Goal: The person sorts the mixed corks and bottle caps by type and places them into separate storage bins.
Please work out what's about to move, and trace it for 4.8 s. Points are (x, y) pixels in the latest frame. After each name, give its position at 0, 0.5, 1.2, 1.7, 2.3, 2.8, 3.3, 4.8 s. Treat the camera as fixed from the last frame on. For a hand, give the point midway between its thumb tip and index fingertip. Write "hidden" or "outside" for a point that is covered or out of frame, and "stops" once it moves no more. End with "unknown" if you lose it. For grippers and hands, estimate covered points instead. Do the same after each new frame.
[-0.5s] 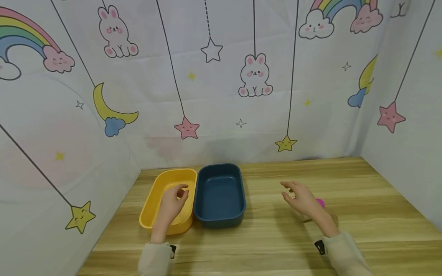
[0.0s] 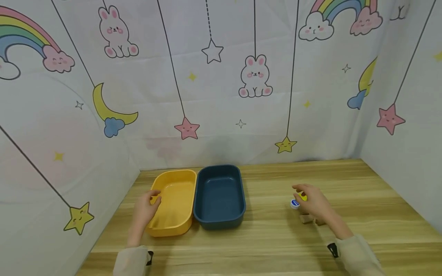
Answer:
pink bottle cap: (319, 205) (319, 205) (319, 205) (319, 205) (319, 205) (318, 205) (319, 205) (278, 189)
left hand: (159, 193) (144, 200) (143, 203) stops
right hand: (288, 190) (297, 190) (308, 195) (310, 201) (311, 205) (312, 206) (313, 205) (274, 190)

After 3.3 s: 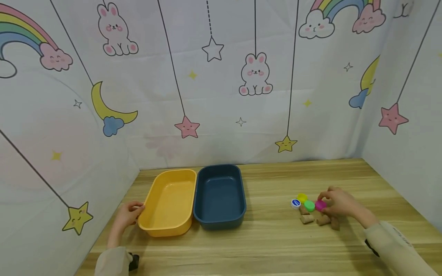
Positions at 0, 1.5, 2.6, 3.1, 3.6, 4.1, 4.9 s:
pink bottle cap: (320, 205) (279, 189) (219, 188) (197, 189) (178, 194) (174, 196) (177, 216)
right hand: (314, 205) (274, 190) (216, 188) (193, 188) (175, 193) (172, 196) (171, 200)

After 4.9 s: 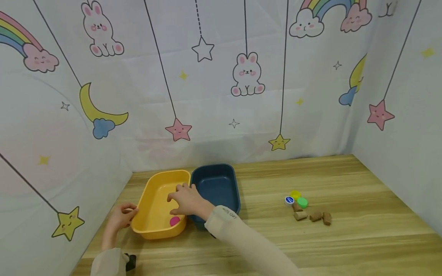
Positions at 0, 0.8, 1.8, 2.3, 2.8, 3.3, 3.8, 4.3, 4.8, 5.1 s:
right hand: (167, 206) (173, 200) (209, 191) (237, 186) (258, 188) (275, 196) (287, 209) (289, 213) stops

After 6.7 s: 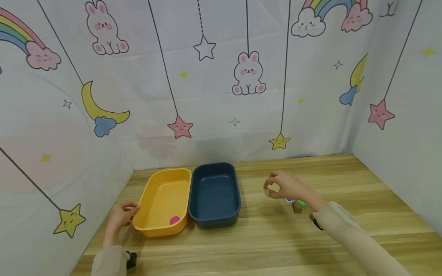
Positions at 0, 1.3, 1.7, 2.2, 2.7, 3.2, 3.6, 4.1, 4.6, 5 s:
light tan cork: (268, 192) (225, 182) (220, 185) (218, 187) (218, 190) (218, 192) stops
right hand: (261, 192) (221, 182) (216, 186) (215, 187) (214, 190) (215, 192) (216, 192) (216, 194) stops

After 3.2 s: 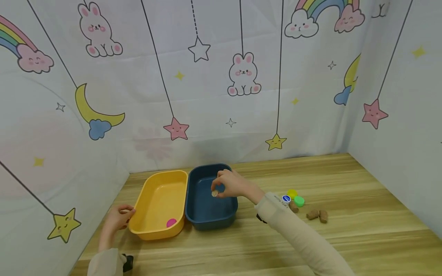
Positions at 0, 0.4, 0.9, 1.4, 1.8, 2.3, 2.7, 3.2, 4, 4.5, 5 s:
light tan cork: (215, 193) (216, 194) (217, 195) (217, 196) (216, 196) (219, 209) stops
right hand: (211, 193) (212, 193) (213, 195) (213, 196) (212, 197) (214, 196) (219, 193) (223, 193) (230, 193) stops

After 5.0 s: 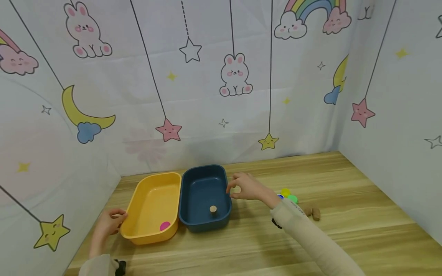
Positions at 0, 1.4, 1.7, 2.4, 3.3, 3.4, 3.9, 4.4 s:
right hand: (225, 194) (256, 191) (264, 192) (270, 195) stops

